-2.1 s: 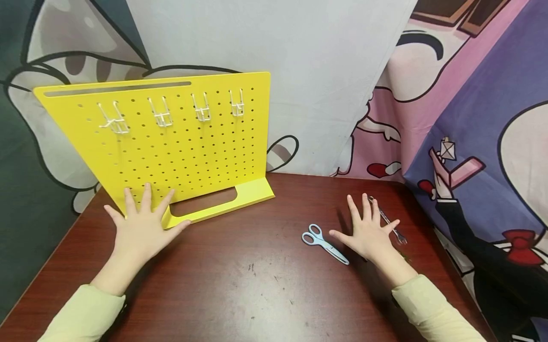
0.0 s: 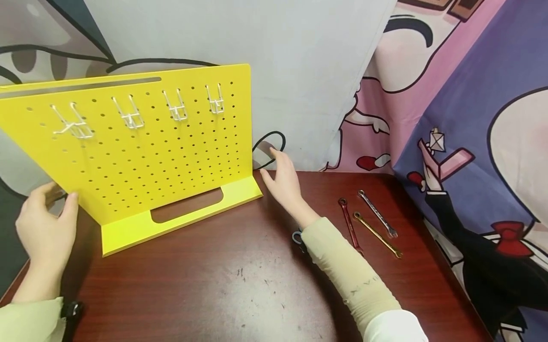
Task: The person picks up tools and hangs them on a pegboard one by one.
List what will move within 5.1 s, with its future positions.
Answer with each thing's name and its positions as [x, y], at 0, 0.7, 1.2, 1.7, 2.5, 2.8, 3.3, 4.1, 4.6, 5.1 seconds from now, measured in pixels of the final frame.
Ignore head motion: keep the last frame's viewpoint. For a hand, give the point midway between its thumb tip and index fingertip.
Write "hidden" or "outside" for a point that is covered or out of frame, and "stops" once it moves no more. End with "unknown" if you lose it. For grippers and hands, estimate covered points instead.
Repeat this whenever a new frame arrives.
yellow pegboard: [153, 151] [153, 151] [157, 152] [174, 152] [231, 147] [245, 145] stops
left hand: [57, 188] [64, 192] [68, 189] [89, 182] [150, 163] [163, 160] [163, 161] [138, 118] [141, 70] [173, 72]
right hand: [265, 158] [246, 141] [252, 145] [266, 148] [310, 152] [321, 155] stops

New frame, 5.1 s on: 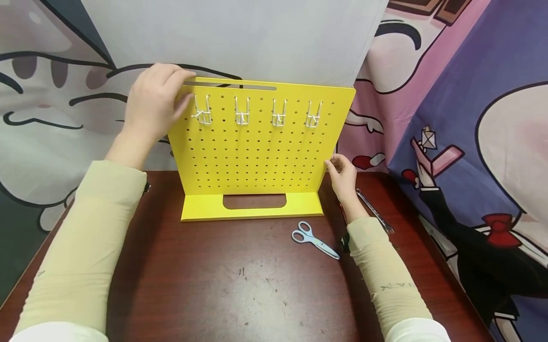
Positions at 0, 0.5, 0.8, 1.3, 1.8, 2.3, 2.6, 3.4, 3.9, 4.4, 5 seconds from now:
right hand: [327, 160] [327, 160] [328, 160] [341, 163] [360, 174] [369, 191] [370, 200] [369, 204] [370, 205] [369, 207] [364, 203]

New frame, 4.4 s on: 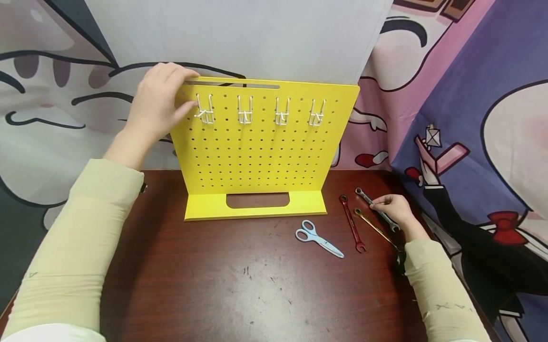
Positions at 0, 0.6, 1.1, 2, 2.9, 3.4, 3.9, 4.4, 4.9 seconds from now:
silver wrench: [378, 209] [373, 206] [353, 194] [325, 162] [314, 149] [312, 143] stops
right hand: [373, 206] [368, 202] [351, 191] [325, 158] [314, 143] [312, 141] [313, 149] [323, 170] [346, 194]

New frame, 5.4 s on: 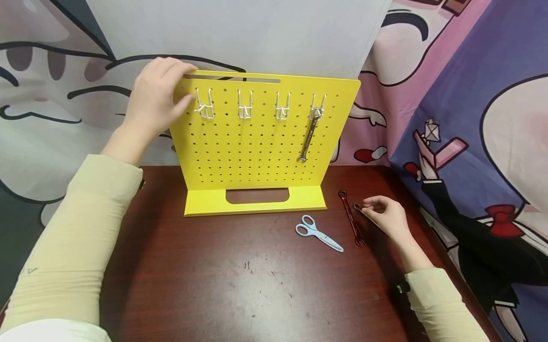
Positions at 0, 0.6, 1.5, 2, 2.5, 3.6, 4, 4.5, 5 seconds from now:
gold wrench: [377, 225] [377, 225] [376, 223] [377, 224] [377, 226] [352, 200] [336, 191] [311, 170] [293, 152]
right hand: [365, 207] [370, 217] [372, 219] [372, 221] [373, 222] [348, 194] [332, 182] [310, 164] [292, 146]

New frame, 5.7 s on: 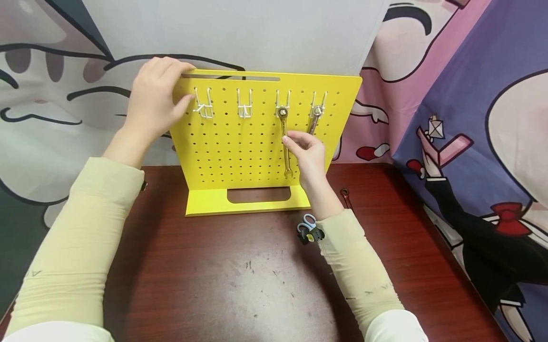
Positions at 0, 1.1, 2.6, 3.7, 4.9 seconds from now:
gold wrench: [285, 143] [278, 132] stops
right hand: [284, 134] [284, 141] [343, 198] [353, 212] [353, 213]

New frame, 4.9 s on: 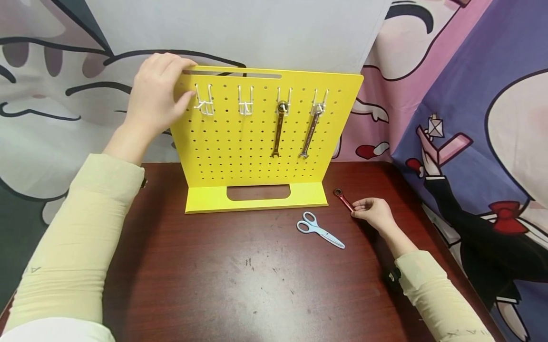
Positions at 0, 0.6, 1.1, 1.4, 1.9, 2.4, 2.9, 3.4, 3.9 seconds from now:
red wrench: [355, 213] [355, 213] [355, 212] [356, 210] [357, 198] [341, 194] [317, 189] [292, 179] [276, 163]
right hand: [353, 211] [353, 212] [353, 211] [354, 208] [355, 198] [339, 192] [315, 189] [289, 179] [274, 163]

